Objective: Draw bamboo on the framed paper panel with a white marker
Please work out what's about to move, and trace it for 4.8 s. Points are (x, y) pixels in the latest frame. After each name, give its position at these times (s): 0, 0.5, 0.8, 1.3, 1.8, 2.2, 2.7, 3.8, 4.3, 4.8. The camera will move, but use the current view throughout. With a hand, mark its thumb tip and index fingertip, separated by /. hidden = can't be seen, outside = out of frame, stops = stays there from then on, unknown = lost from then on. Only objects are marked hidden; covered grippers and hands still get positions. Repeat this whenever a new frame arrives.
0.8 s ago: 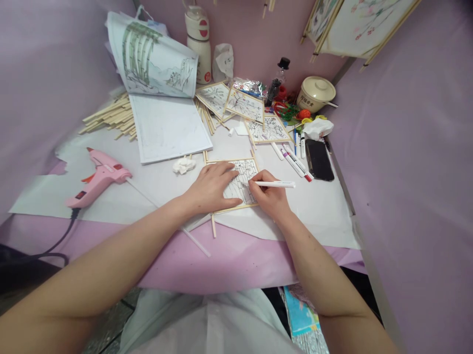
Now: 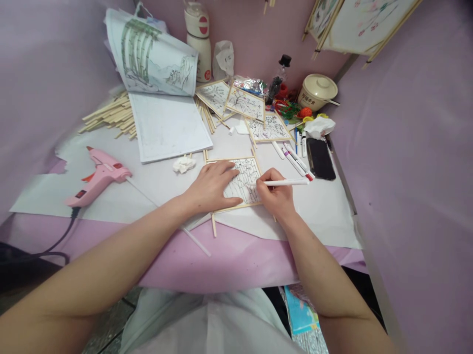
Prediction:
white marker: (284, 183) (277, 184) (279, 184) (282, 182) (286, 193) stops

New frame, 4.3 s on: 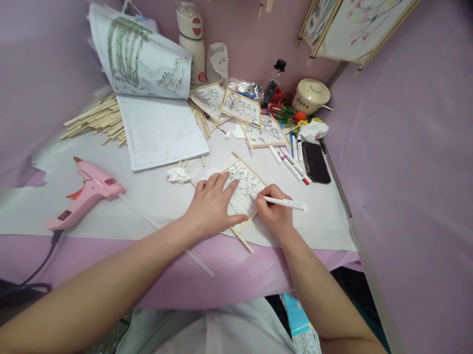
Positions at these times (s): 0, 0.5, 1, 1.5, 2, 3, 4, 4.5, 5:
white marker: (283, 203) (285, 202) (283, 201) (294, 202) (284, 200) (309, 198) (300, 191) (305, 189) (298, 194)
right hand: (262, 197)/(262, 202) (263, 198)/(264, 204) (261, 197)/(261, 202) (277, 183)/(275, 176) (275, 182)/(273, 180) (291, 177)/(284, 173) (274, 185)/(273, 185) (276, 189)/(279, 189) (273, 193)/(272, 195)

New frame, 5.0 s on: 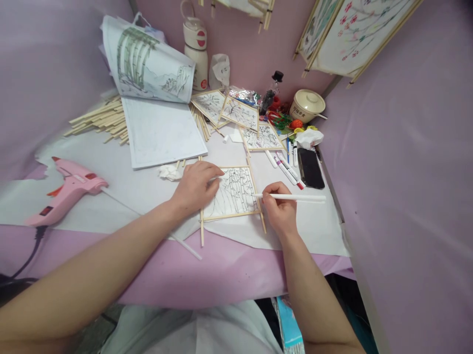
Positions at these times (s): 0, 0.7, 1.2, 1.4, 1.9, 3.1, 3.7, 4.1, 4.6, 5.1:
white marker: (290, 197) (299, 198) (282, 200) (277, 209) (275, 209) stops
left hand: (218, 179)/(224, 177) (228, 192)/(235, 183) (232, 208)/(241, 183) stops
right hand: (266, 195)/(265, 197) (275, 189)/(278, 190) (259, 203)/(256, 202) (257, 207)/(255, 212) stops

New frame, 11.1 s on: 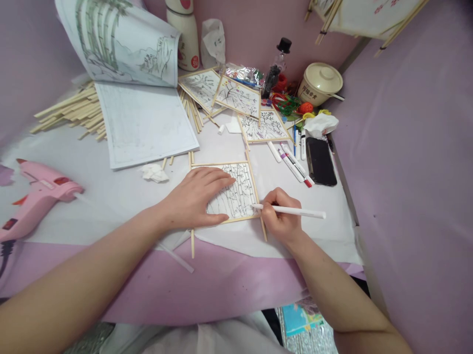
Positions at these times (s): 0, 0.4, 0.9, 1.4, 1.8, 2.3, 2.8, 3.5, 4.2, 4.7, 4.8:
white marker: (290, 210) (287, 209) (288, 209) (291, 208) (293, 213) (289, 214) (296, 214) (278, 203) (267, 216) (273, 218) (271, 218)
wood-framed paper panel with bamboo drawing: (224, 193) (224, 193) (224, 193) (223, 193) (224, 193) (221, 194) (220, 197) (226, 200) (231, 193) (237, 188) (236, 188)
left hand: (227, 215)/(236, 183) (227, 215)/(236, 184) (227, 214)/(237, 183) (227, 216)/(236, 184) (227, 215)/(237, 184) (226, 217)/(237, 184) (226, 213)/(233, 183) (197, 176)/(209, 175) (192, 169)/(204, 153) (206, 176)/(206, 150) (204, 175)/(205, 150)
right hand: (267, 204)/(270, 212) (266, 205)/(269, 212) (267, 205)/(270, 213) (270, 204)/(274, 212) (271, 206)/(274, 213) (269, 209)/(273, 217) (275, 208)/(276, 216) (269, 188)/(268, 188) (266, 206)/(266, 198) (270, 208)/(274, 202) (269, 209)/(272, 202)

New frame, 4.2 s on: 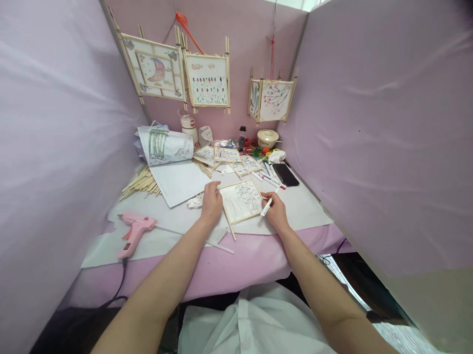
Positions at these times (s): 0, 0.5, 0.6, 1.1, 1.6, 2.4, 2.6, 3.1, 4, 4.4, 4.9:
left hand: (217, 194)/(222, 183) (226, 195)/(222, 182) (224, 195)/(222, 182) (222, 194)/(220, 182) (222, 196)/(221, 184) (216, 195)/(214, 182) (215, 195)/(214, 179) (215, 194)/(213, 179) (208, 181)/(208, 173) (211, 185)/(212, 183) (251, 246)/(249, 220)

